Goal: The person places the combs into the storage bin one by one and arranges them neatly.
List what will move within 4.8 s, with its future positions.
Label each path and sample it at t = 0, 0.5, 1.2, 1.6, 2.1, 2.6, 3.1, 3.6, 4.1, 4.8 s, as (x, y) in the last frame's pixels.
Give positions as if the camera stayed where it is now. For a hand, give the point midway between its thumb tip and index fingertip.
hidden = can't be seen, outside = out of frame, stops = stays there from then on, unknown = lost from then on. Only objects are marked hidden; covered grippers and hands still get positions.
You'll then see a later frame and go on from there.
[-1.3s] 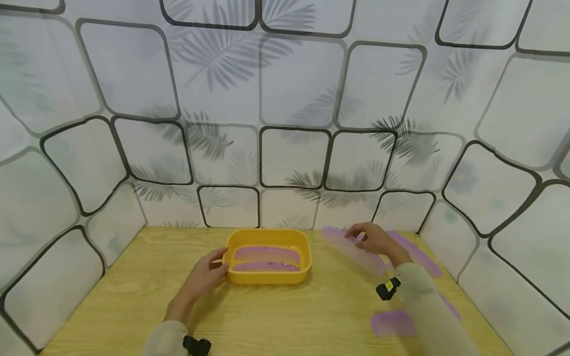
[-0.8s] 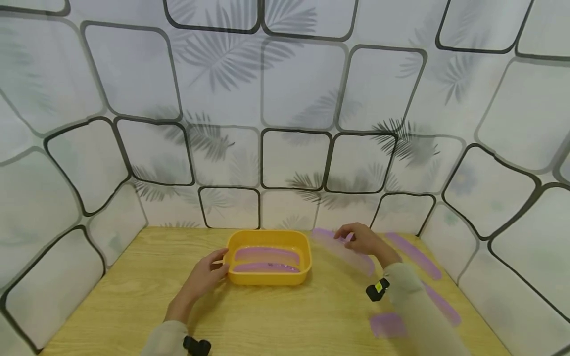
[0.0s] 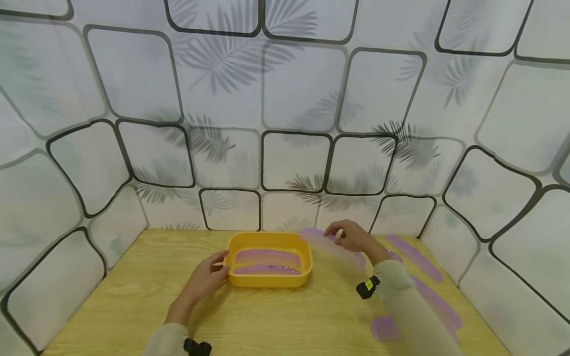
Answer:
translucent purple comb: (333, 248) (322, 248) (309, 248) (303, 249) (298, 249) (293, 249) (287, 250) (281, 254) (275, 256) (269, 263)
right hand: (329, 238) (318, 238) (304, 240) (298, 240) (295, 241) (290, 242) (285, 242) (278, 245) (271, 247) (268, 256)

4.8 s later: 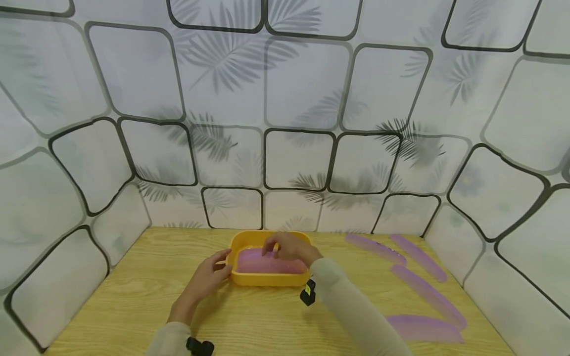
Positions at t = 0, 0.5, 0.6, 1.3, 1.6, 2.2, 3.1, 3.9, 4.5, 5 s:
right hand: (270, 255) (269, 258) (269, 258) (269, 260) (271, 260) (279, 256) (311, 251) (344, 266) (364, 278) (380, 288)

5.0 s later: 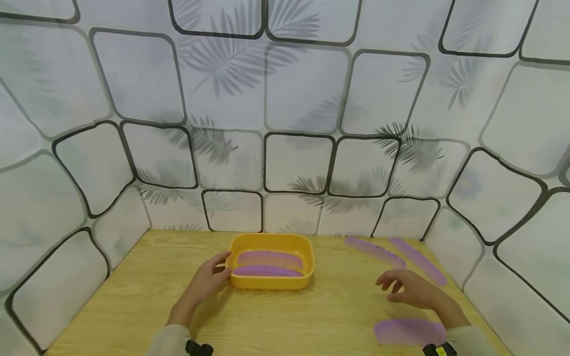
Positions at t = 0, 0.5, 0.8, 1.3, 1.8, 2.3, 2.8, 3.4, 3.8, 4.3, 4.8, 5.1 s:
translucent purple comb: (415, 331) (415, 331) (415, 331) (415, 337) (418, 336) (412, 332) (406, 336) (402, 330) (394, 321) (388, 313) (374, 298) (365, 283)
right hand: (379, 291) (394, 307) (399, 317) (401, 325) (402, 326) (397, 322) (397, 328) (392, 329) (379, 315) (366, 301) (356, 281) (348, 268)

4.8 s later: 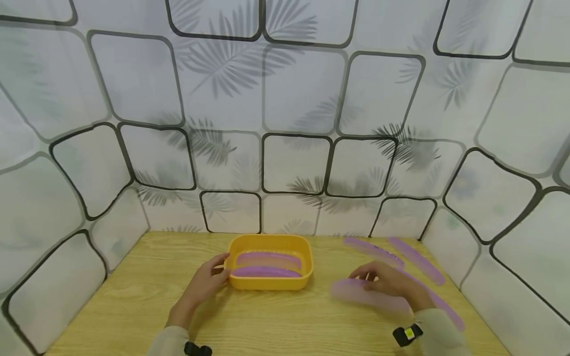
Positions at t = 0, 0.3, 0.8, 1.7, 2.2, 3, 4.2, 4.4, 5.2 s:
translucent purple comb: (371, 297) (362, 283) (350, 270) (337, 264) (327, 261) (317, 259) (304, 257) (302, 255) (290, 253)
right hand: (354, 281) (347, 269) (337, 260) (324, 253) (314, 250) (304, 248) (292, 247) (289, 245) (279, 242)

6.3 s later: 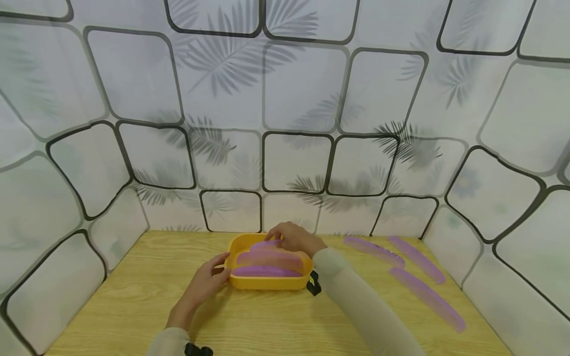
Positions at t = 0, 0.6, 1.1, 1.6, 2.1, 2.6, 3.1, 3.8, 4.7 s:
translucent purple comb: (281, 253) (274, 253) (271, 254) (269, 255) (270, 257) stops
right hand: (271, 243) (264, 240) (263, 242) (263, 244) (264, 246) (266, 247) (264, 248) (274, 249) (324, 252)

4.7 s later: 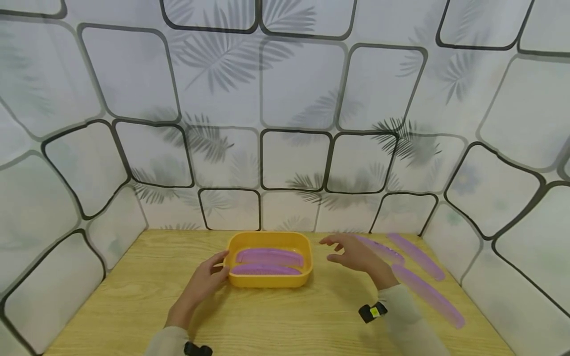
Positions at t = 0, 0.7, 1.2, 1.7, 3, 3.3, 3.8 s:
right hand: (323, 250) (365, 265) (383, 268) (396, 267) (421, 280) (420, 281) (414, 281)

